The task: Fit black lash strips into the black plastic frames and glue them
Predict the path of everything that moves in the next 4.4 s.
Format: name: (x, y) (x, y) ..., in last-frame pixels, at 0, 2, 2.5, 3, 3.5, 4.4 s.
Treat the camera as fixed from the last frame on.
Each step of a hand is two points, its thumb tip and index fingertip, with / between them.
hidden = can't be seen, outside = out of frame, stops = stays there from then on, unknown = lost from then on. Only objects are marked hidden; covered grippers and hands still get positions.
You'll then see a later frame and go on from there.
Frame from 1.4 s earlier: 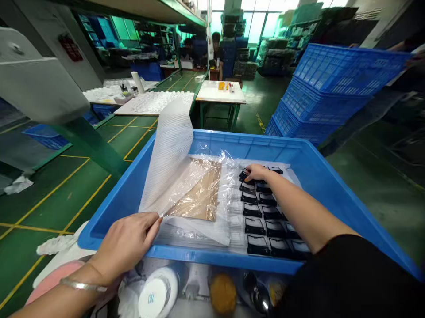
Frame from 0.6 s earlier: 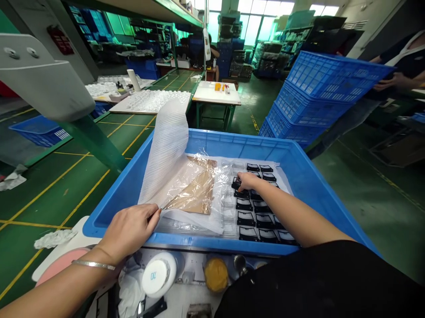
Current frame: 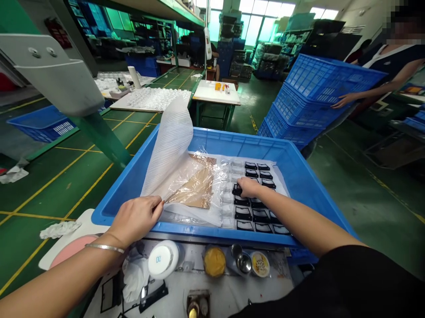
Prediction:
stack of black plastic frames: (237, 189) hidden (243, 202) (245, 220) (244, 222) (279, 209)
white foam sheet with clear plastic film: (170, 152) (175, 151) (174, 151) (176, 153) (180, 153) (174, 146)

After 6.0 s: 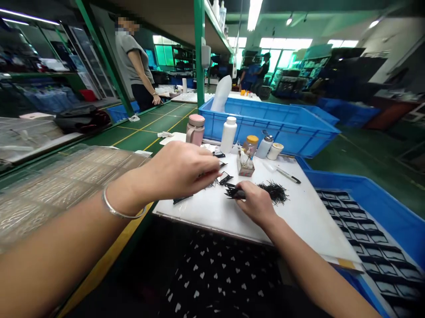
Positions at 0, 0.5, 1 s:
stack of black plastic frames: (234, 191) (224, 196) (226, 201)
left hand: (218, 173)/(209, 175) (210, 191)/(208, 193) (215, 210)/(212, 212)
right hand: (241, 197)/(238, 191) (233, 201)/(229, 193) (254, 213)/(254, 206)

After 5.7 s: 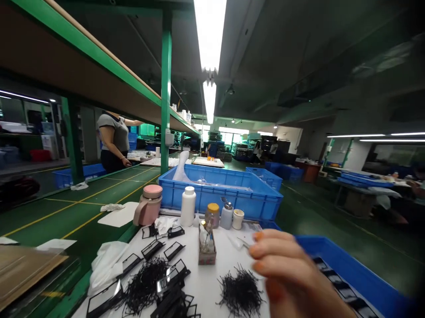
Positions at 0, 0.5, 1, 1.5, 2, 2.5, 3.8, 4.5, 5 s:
black plastic frame: hidden hidden hidden hidden hidden hidden hidden (206, 242) (237, 231)
right hand: (279, 274)/(266, 272) (224, 247)/(219, 248) (218, 248)/(215, 251) (214, 252)/(212, 257) (211, 257)/(208, 263) (212, 256)/(209, 263) (204, 269)/(200, 275) (210, 252)/(202, 250) (235, 235)/(237, 237)

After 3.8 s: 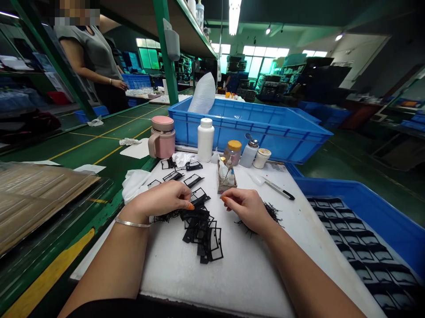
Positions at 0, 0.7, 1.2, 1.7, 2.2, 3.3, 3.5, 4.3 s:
black plastic frame: hidden (230, 175) (270, 167) (256, 171) (251, 172) (233, 182) (231, 183) (228, 186)
thin black lash strip: hidden hidden hidden hidden (236, 216) (201, 168) (204, 169) (214, 180)
left hand: (193, 206)/(183, 208) (223, 185)/(218, 190) (236, 222)/(236, 225) (237, 223)/(240, 227) (230, 214)/(245, 210) (207, 174)/(206, 170) (206, 171)/(205, 167) (214, 179)/(216, 177)
right hand: (226, 199)/(222, 203) (236, 185)/(225, 183) (268, 171)/(268, 174) (252, 176)/(250, 179) (249, 177)/(249, 181) (239, 185)/(238, 183) (237, 186)/(236, 184) (234, 188)/(234, 185)

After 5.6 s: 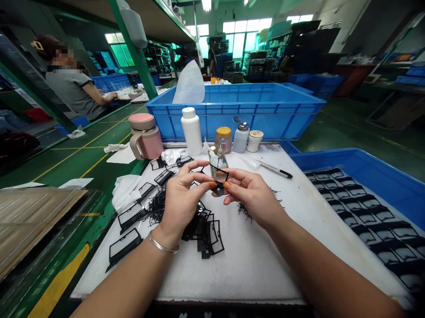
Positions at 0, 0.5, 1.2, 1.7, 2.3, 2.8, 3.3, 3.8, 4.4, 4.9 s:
left hand: (215, 181)/(215, 181) (216, 182)/(215, 182) (213, 180)/(207, 175) (211, 177)/(205, 176) (215, 179)/(208, 177) (216, 180)/(210, 179) (151, 191)/(153, 193) (161, 216)/(163, 219) unknown
right hand: (222, 182)/(215, 173) (221, 184)/(216, 173) (220, 188)/(217, 175) (220, 187)/(215, 176) (222, 184)/(213, 180) (219, 185)/(215, 184) (219, 185)/(219, 186) (219, 184)/(219, 186) (219, 179)/(219, 187) (225, 175)/(224, 183)

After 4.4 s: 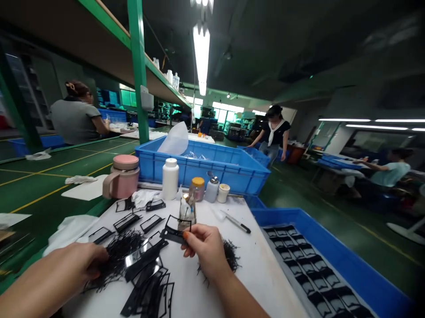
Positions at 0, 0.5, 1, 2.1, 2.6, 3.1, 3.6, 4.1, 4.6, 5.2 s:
black plastic frame: (177, 230) (181, 224) (180, 226) (184, 226) (185, 228) (186, 231) (188, 231) (187, 225) stops
right hand: (182, 230)/(181, 238) (187, 226)/(186, 234) (185, 230)/(181, 233) (186, 229)/(186, 227) (183, 234)/(184, 229) (180, 233)/(185, 235) (181, 234)/(185, 234) (185, 233)/(187, 228) (186, 233)/(188, 231) (186, 234)/(188, 232)

